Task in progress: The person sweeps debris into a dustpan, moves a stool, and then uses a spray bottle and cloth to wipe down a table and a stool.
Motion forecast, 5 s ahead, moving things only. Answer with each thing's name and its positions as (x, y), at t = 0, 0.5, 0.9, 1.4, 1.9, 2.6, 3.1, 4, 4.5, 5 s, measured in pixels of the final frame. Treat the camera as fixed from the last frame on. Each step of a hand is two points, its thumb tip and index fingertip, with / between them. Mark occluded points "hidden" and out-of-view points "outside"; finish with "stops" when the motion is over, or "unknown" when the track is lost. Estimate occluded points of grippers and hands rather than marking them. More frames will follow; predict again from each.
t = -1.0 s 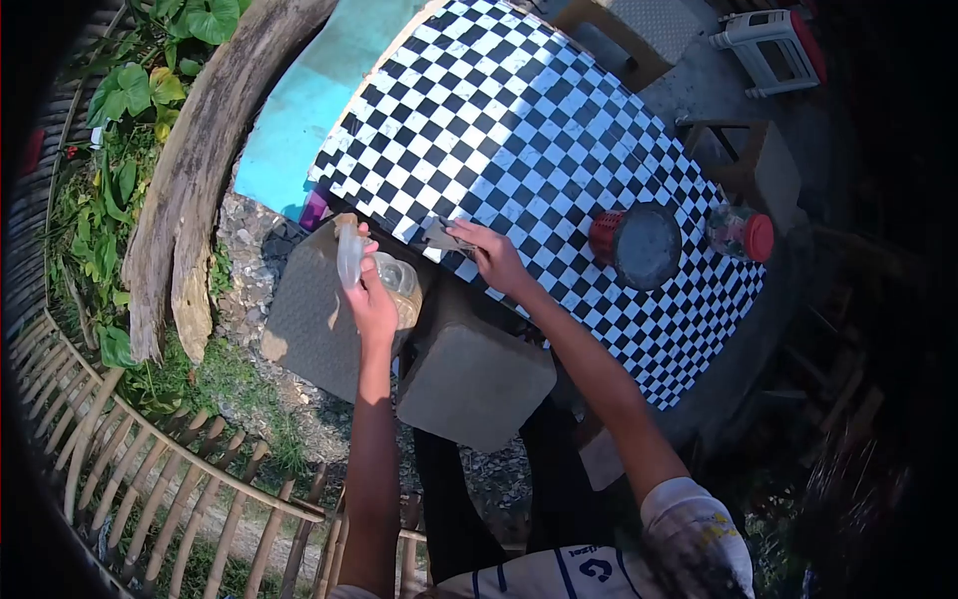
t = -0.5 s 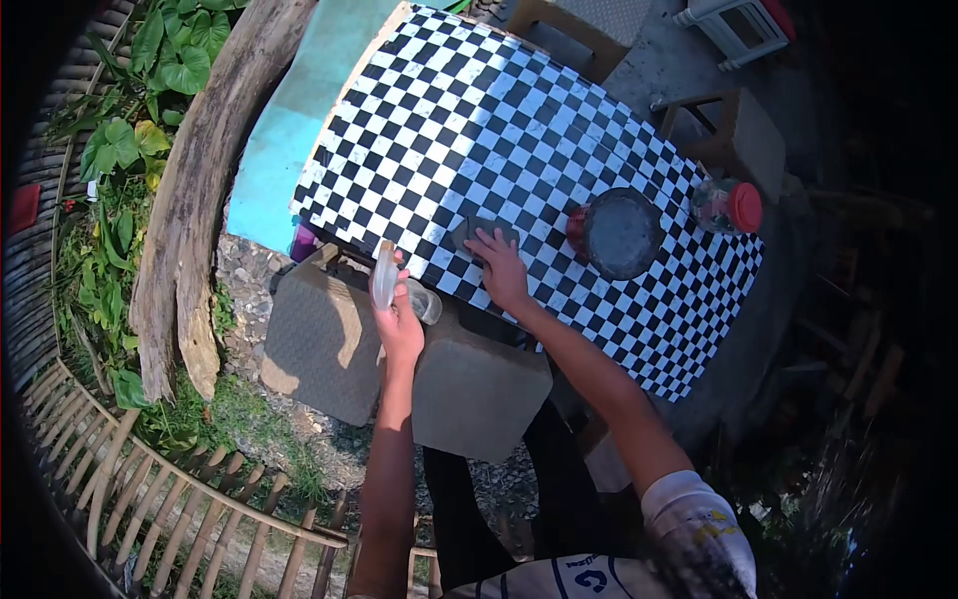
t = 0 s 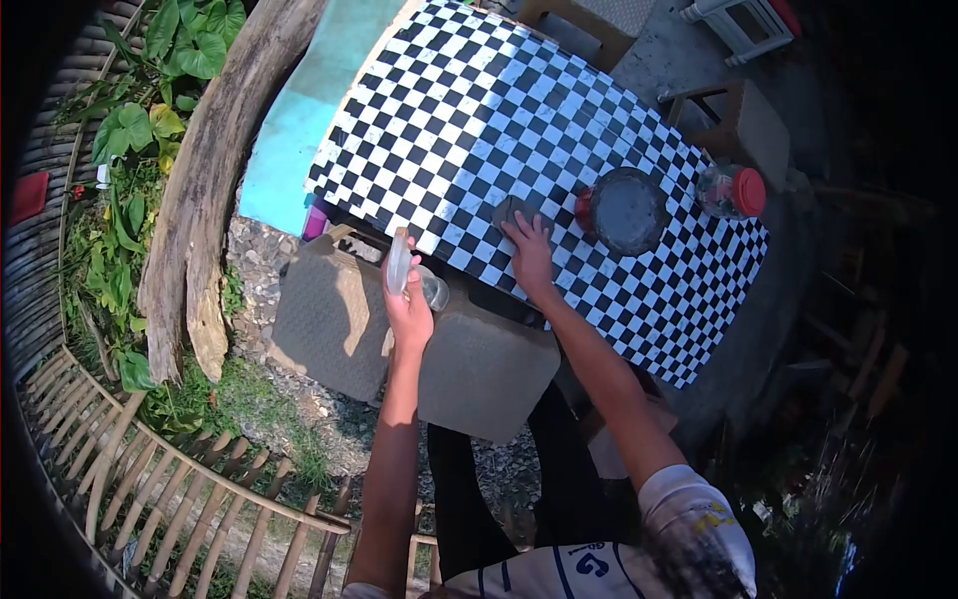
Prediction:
clear spray bottle: (412, 277) (322, 407) (283, 535) (305, 544) (356, 557) outside outside outside (691, 591) (749, 559)
dark grey cloth: (518, 217) (521, 343) (501, 497) (483, 550) (492, 551) (511, 598) outside outside (739, 537) (785, 498)
left hand: (414, 267)/(403, 241) (322, 408)/(311, 361) (280, 543)/(270, 498) (314, 552)/(303, 520) (369, 571)/(355, 533) outside outside outside (699, 590)/(679, 597) (755, 557)/(740, 566)
right hand: (520, 247)/(504, 224) (535, 344)/(537, 312) (529, 511)/(534, 469) (503, 562)/(507, 532) (512, 560)/(518, 533) outside/(515, 587) outside outside (748, 535)/(746, 527) (793, 496)/(788, 489)

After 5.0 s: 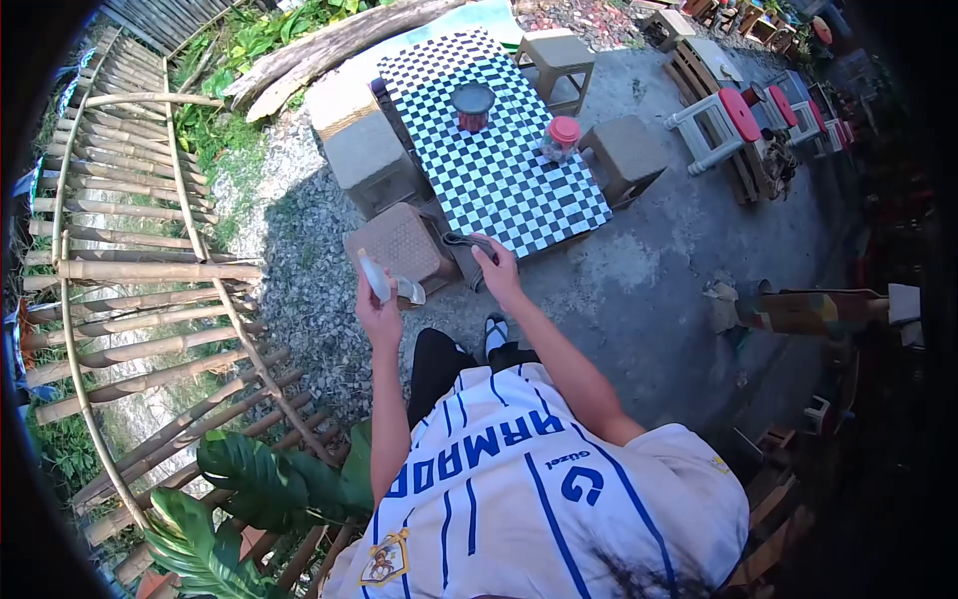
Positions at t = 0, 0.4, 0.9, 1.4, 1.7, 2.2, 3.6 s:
clear spray bottle: (386, 283) (412, 302) (525, 276) (665, 205) (702, 183) (742, 150) (768, 110)
dark grey cloth: (467, 255) (509, 271) (602, 262) (705, 221) (732, 199) (757, 160) (774, 128)
left hand: (393, 279)/(371, 260) (420, 298)/(401, 279) (533, 277)/(514, 250) (673, 209)/(657, 183) (706, 189)/(697, 163) (747, 157)/(736, 136) (771, 114)/(762, 101)
right hand: (474, 249)/(471, 236) (515, 265)/(514, 251) (611, 257)/(609, 246) (712, 216)/(708, 207) (737, 195)/(733, 189) (763, 157)/(758, 152) (776, 125)/(772, 123)

